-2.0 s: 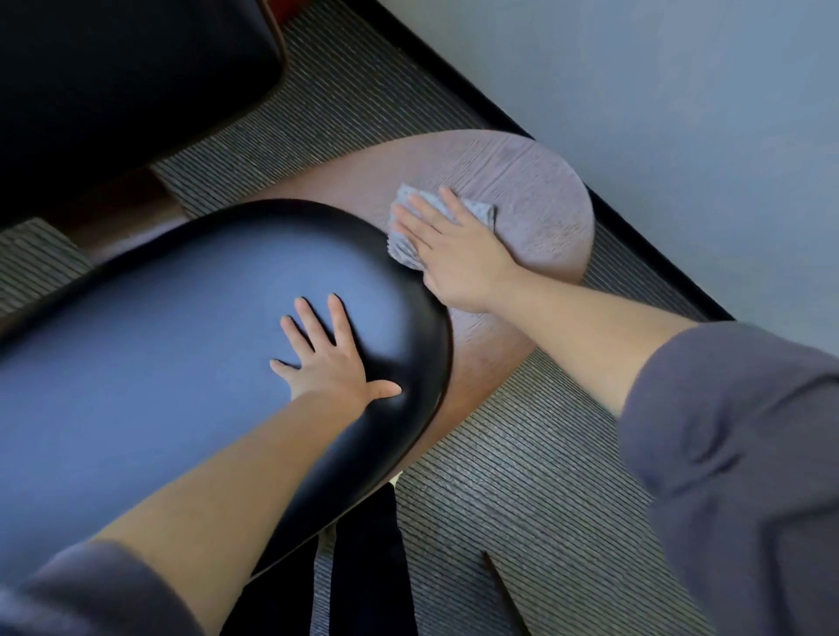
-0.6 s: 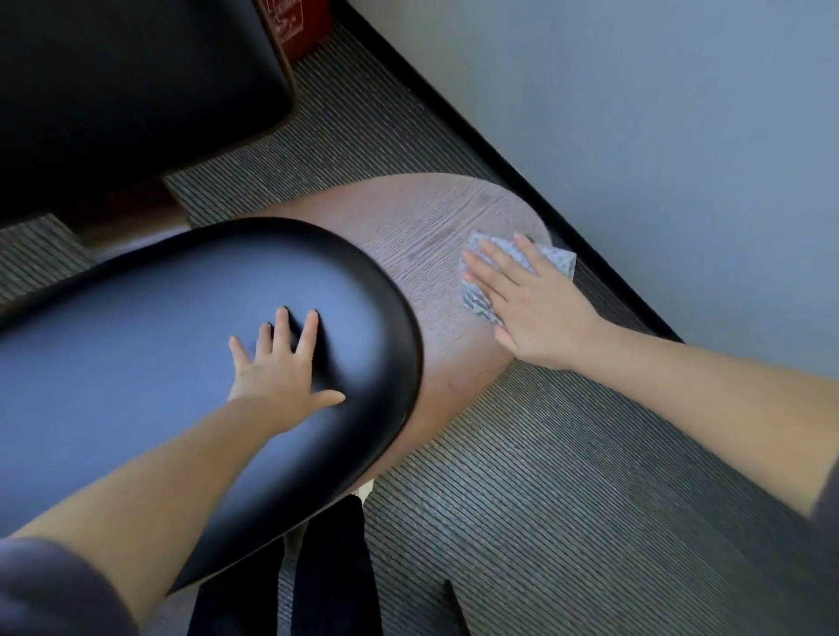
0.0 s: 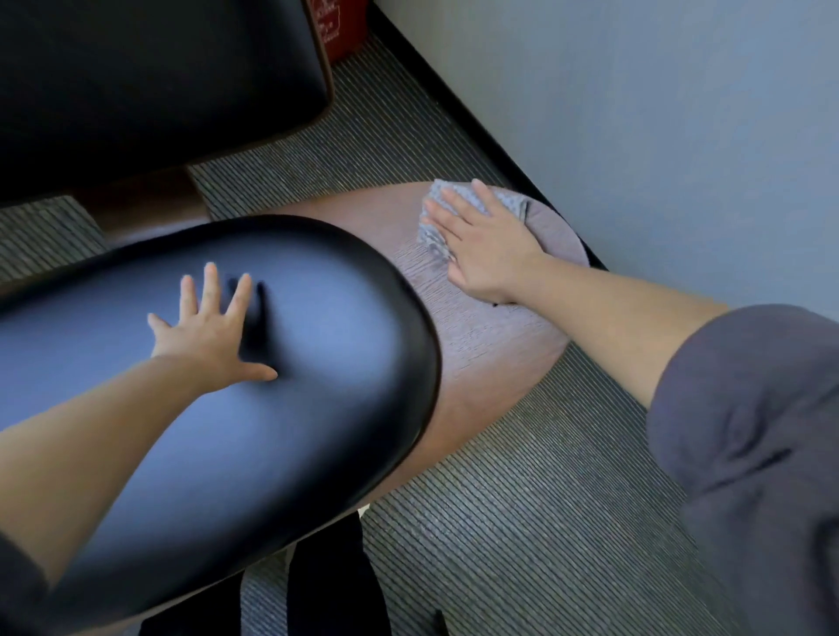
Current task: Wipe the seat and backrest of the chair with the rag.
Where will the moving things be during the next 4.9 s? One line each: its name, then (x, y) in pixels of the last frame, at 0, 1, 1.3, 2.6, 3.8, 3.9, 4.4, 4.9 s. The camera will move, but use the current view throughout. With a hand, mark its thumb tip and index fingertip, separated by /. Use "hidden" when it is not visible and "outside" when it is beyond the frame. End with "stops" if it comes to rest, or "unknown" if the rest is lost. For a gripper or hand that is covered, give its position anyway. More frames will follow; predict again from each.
light gray dotted rag: (465, 219) (254, 218) (144, 242) (116, 234) (155, 199) (155, 204) (174, 199) (166, 205)
left hand: (281, 374)/(246, 274) (217, 347)/(192, 276) (87, 309)/(61, 262) (79, 319)/(62, 281) (45, 318)/(54, 271) stops
right hand: (442, 257)/(429, 208) (232, 208)/(239, 200) (157, 258)/(140, 241) (126, 238)/(137, 246) (161, 201)/(146, 196) (154, 202)/(147, 198) (178, 191)/(177, 201) (166, 195)/(194, 185)

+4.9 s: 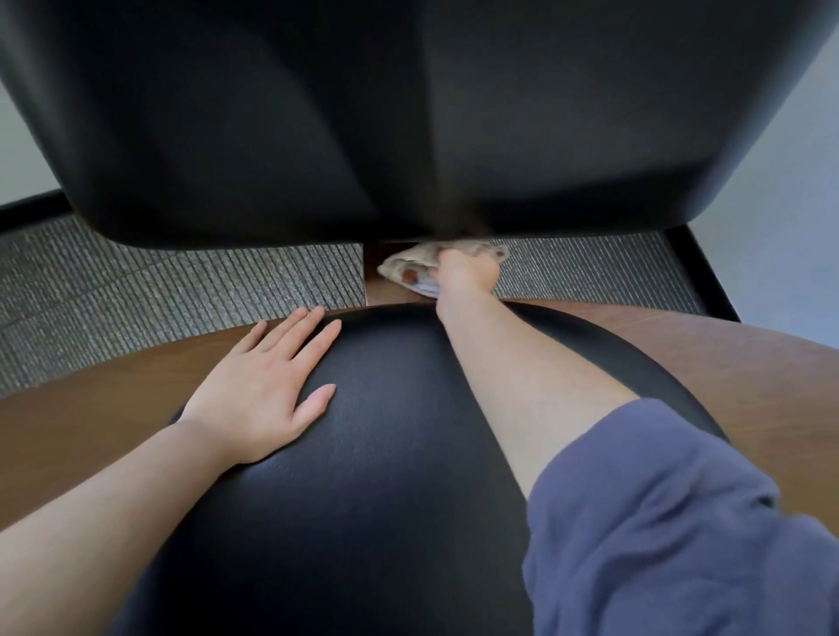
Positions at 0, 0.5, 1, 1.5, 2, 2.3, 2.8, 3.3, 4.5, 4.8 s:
light gray dotted rag: (430, 266) (421, 267) (383, 274) (389, 277) (365, 281) (423, 279) (448, 274) (398, 283) hidden hidden
right hand: (443, 259)/(460, 251) (439, 257)/(451, 257) (394, 261)/(406, 261) (395, 270)/(410, 266) (367, 276)/(392, 267) (421, 272)/(436, 267) (445, 268)/(454, 265) (413, 300)/(411, 298) unknown

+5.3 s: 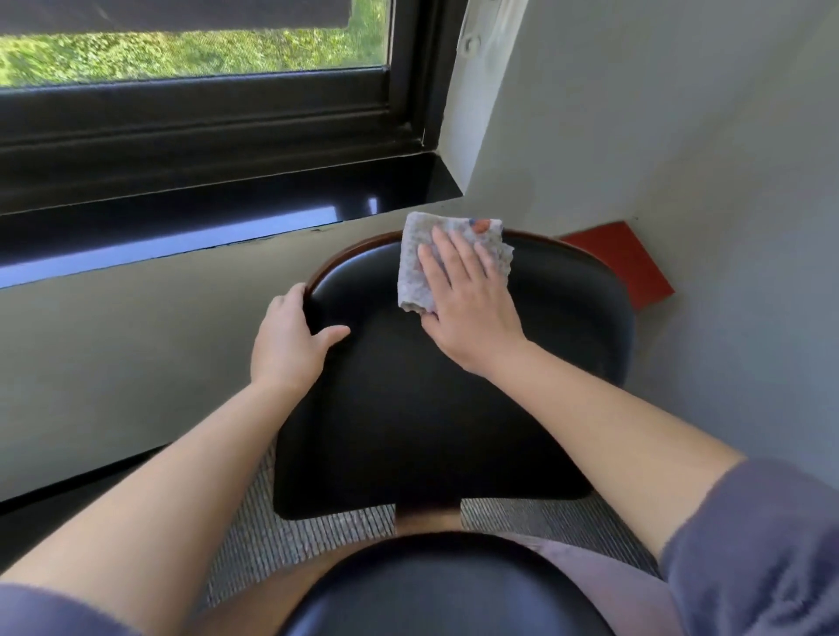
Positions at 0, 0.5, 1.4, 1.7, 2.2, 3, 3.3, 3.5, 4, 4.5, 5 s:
light gray dotted rag: (448, 261) (415, 250) (398, 250) (431, 247) (481, 253) (604, 285) (602, 283) (612, 317) (608, 348) (555, 260) (383, 265)
left hand: (346, 321)/(315, 286) (343, 320)/(309, 290) (345, 320)/(309, 291) (346, 321)/(308, 289) (397, 315)/(362, 231) (396, 311)/(358, 233) (394, 313)/(355, 235) (394, 315)/(358, 237) (390, 313)/(359, 234) (386, 315)/(351, 229) (342, 376)/(284, 326)
right hand: (424, 304)/(431, 245) (364, 279)/(383, 223) (365, 248)/(386, 248) (399, 235)/(417, 245) (451, 246)/(460, 230) (603, 266)/(601, 271) (608, 268)/(602, 269) (639, 298)/(621, 304) (641, 323)/(618, 322) (538, 244)/(539, 240) (346, 266)/(355, 249)

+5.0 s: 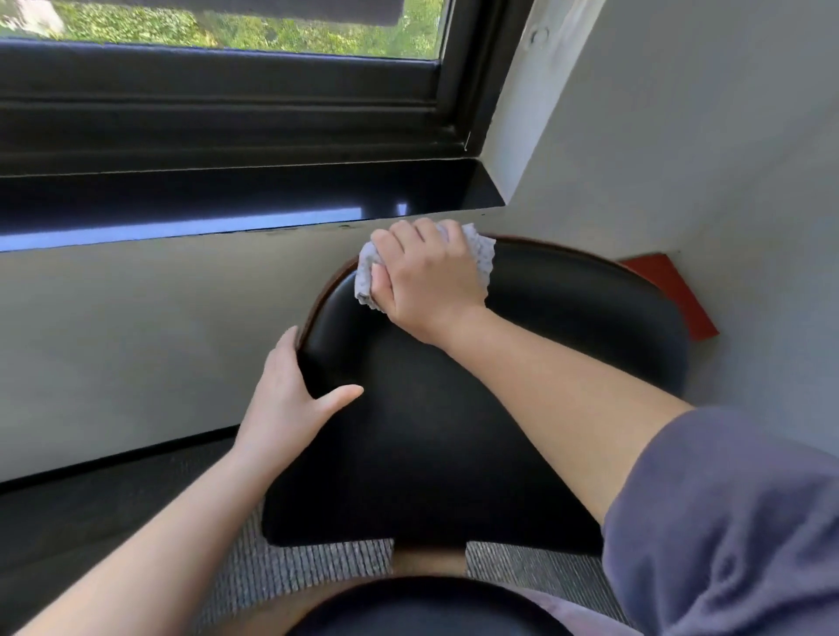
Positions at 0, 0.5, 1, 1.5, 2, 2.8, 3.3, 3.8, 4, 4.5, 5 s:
light gray dotted rag: (419, 265) (332, 371) (327, 363) (303, 468) (306, 483) (311, 496) (371, 460) (374, 436) (377, 385) (555, 304) (614, 350)
left hand: (360, 385)/(302, 323) (297, 485)/(272, 448) (297, 494)/(276, 462) (278, 540)/(276, 513) (253, 565)/(245, 530) (257, 631)/(237, 602) (264, 505)/(252, 480) (294, 383)/(309, 391) (304, 341)/(323, 341) (422, 263)/(409, 220) (422, 304)/(393, 240)
right hand: (380, 261)/(389, 245) (291, 403)/(313, 385) (275, 397)/(307, 381) (261, 512)/(280, 480) (272, 543)/(269, 493) (294, 534)/(261, 511) (366, 491)/(325, 468) (355, 450)/(334, 415) (354, 398)/(343, 353) (537, 306)/(570, 256) (617, 342)/(624, 285)

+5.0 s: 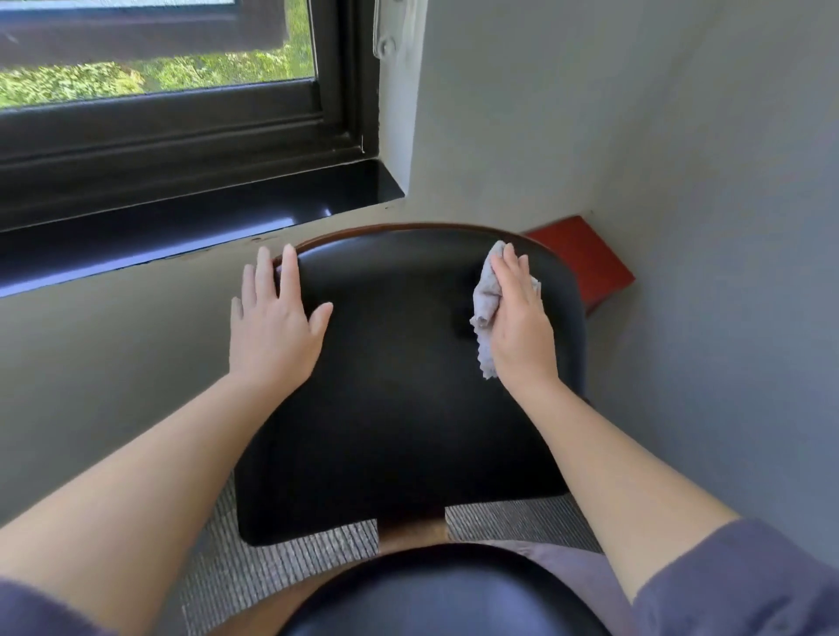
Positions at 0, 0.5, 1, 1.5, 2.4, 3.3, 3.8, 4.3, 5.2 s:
light gray dotted rag: (498, 306) (630, 493) outside outside outside (529, 347) (486, 315) (527, 295) (393, 276)
left hand: (323, 298)/(287, 247) (451, 474)/(446, 426) outside outside outside (535, 358)/(530, 341) (515, 306)/(479, 297) (577, 286)/(528, 268) (435, 285)/(404, 247)
right hand: (500, 298)/(494, 249) (629, 480)/(628, 461) outside outside outside (478, 232)/(448, 224) (470, 236)/(448, 239) (453, 229)/(456, 253) (427, 224)/(416, 249)

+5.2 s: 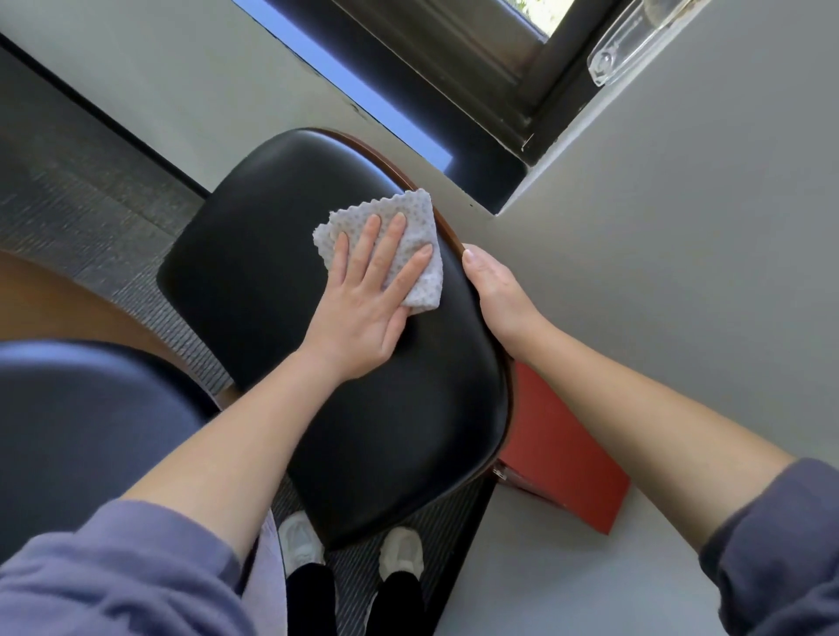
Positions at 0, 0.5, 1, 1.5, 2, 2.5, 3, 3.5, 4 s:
light gray dotted rag: (383, 249) (285, 163) (280, 172) (371, 301) (454, 410) (455, 389) (439, 323) (405, 252) (287, 216)
left hand: (405, 298)/(420, 243) (324, 197)/(305, 136) (342, 179)/(292, 122) (430, 315)/(378, 264) (507, 457)/(491, 386) (497, 418)/(477, 352) (473, 351)/(460, 290) (441, 280)/(430, 220) (325, 216)/(273, 174)
right hand: (464, 252)/(436, 260) (466, 252)/(439, 270) (464, 248)/(448, 275) (463, 258)/(456, 285) (485, 288)/(460, 308) (484, 297)/(464, 307) (483, 294)/(458, 292) (480, 285)/(450, 280) (420, 277)/(439, 209)

